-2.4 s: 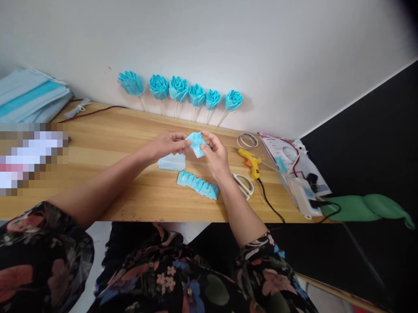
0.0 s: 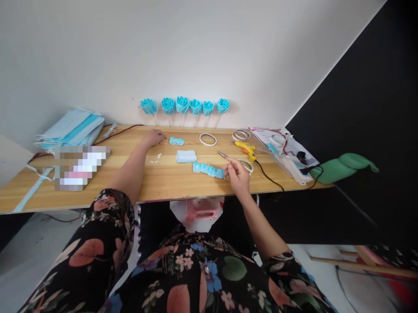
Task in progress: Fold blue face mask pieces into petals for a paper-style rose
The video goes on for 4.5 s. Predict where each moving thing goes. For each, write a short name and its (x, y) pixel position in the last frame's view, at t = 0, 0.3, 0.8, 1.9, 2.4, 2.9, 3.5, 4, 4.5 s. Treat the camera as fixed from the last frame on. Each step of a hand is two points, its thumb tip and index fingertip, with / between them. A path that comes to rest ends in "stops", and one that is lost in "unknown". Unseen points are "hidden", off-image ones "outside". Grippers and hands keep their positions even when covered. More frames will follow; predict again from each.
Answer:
left hand: (162, 139)/(166, 140) (163, 144)/(164, 141) (164, 158)/(162, 144) (154, 147)/(153, 151) (151, 146)/(150, 145) unknown
right hand: (229, 164)/(225, 159) (228, 165)/(225, 161) (227, 166)/(222, 164) (229, 166)/(224, 165) (227, 167)/(221, 166) (228, 168)/(221, 167) (230, 167)/(224, 167) (244, 166)/(237, 162) (238, 166)/(239, 158)

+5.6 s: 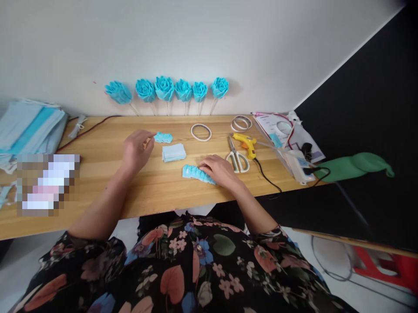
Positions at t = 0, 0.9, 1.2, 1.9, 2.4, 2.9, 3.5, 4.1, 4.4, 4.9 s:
blue and white mask piece: (174, 152) (174, 152) (174, 152) (175, 151) (176, 146) (177, 135) (179, 139) (181, 138) (181, 138) (182, 141)
left hand: (153, 139)/(157, 136) (152, 139)/(157, 137) (155, 141)/(159, 139) (157, 143)/(161, 141) (167, 137)/(166, 126) (181, 138)/(178, 131) (184, 141)/(180, 139) (185, 139)/(183, 134) (184, 143)/(181, 133) (182, 144)/(182, 133)
right hand: (200, 167)/(200, 169) (197, 162)/(194, 164) (187, 145)/(184, 146) (180, 144)/(180, 146) (182, 137)/(175, 129) (197, 131)/(191, 120) (189, 143)/(188, 144) (190, 141)/(191, 143) (190, 141)/(191, 143) (188, 144)/(185, 129)

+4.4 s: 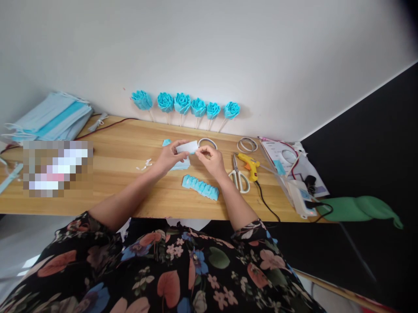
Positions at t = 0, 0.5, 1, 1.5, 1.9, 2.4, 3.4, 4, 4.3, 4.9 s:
blue and white mask piece: (188, 148) (189, 151) (194, 146) (192, 145) (189, 145) (187, 146) (189, 147) (192, 147) (194, 149) (196, 157)
left hand: (190, 153)/(189, 143) (188, 154)/(190, 144) (192, 154)/(189, 156) (188, 149)/(184, 157) (189, 149)/(186, 156) (188, 149)/(184, 154) (192, 152)/(185, 160) (190, 152)/(186, 155) (191, 152)/(187, 156) (193, 159)/(188, 166)
right hand: (197, 152)/(197, 154) (194, 155)/(194, 141) (197, 152)/(195, 142) (195, 153)/(193, 146) (196, 153)/(195, 141) (198, 155)/(189, 148) (195, 152)/(196, 151) (193, 155)/(192, 147) (193, 154)/(193, 150) (194, 154)/(193, 151)

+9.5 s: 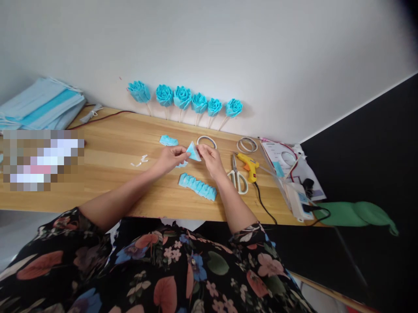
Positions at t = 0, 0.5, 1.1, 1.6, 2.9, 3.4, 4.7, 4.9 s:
blue and white mask piece: (193, 151) (191, 151) (188, 147) (186, 144) (187, 148) (176, 136) (182, 146) (183, 145)
thin white tape roll: (206, 144) (206, 144) (206, 144) (206, 144) (199, 155) (194, 147) (193, 151) (192, 150)
left hand: (191, 154)/(187, 160) (192, 154)/(186, 159) (190, 149)/(182, 155) (186, 147)/(180, 152) (186, 149)/(184, 153) (177, 139)/(176, 146) (183, 147)/(177, 152) (181, 145)/(174, 151)
right hand: (198, 146)/(195, 153) (193, 150)/(195, 155) (199, 149)/(195, 144) (229, 138)/(229, 133) (207, 145)/(203, 153) (208, 152)/(201, 143) (204, 152)/(196, 153) (204, 149)/(199, 148)

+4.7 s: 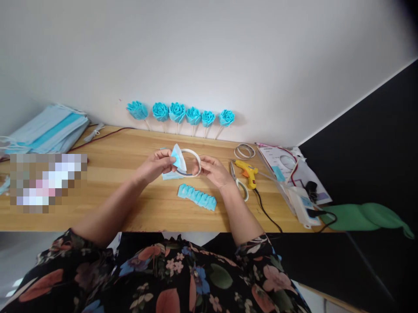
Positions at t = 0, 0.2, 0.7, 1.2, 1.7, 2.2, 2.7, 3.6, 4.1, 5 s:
white-handled scissors: (236, 179) (236, 179) (236, 179) (236, 179) (236, 179) (236, 179) (236, 179) (236, 179) (240, 180) (227, 229)
blue and white mask piece: (178, 158) (178, 156) (185, 164) (187, 170) (189, 174) (187, 169) (188, 171) (186, 167) (189, 166) (190, 191)
thin white tape roll: (188, 163) (188, 161) (195, 151) (182, 150) (185, 153) (184, 150) (186, 153) (183, 148) (188, 150) (202, 169)
left hand: (178, 159)/(174, 164) (177, 157)/(170, 163) (184, 164)/(180, 170) (189, 170)/(189, 174) (187, 171)/(188, 176) (186, 169)/(187, 171) (188, 170)/(190, 173) (184, 166)/(184, 168) (187, 167)/(179, 171) (190, 190)/(181, 191)
right hand: (199, 162)/(193, 163) (199, 159)/(195, 159) (202, 151)/(200, 150) (203, 152)/(202, 144) (198, 158)/(195, 157) (206, 155)/(203, 155) (200, 156)/(198, 157) (236, 178)/(238, 176) (237, 183)/(233, 171) (235, 204)/(205, 204)

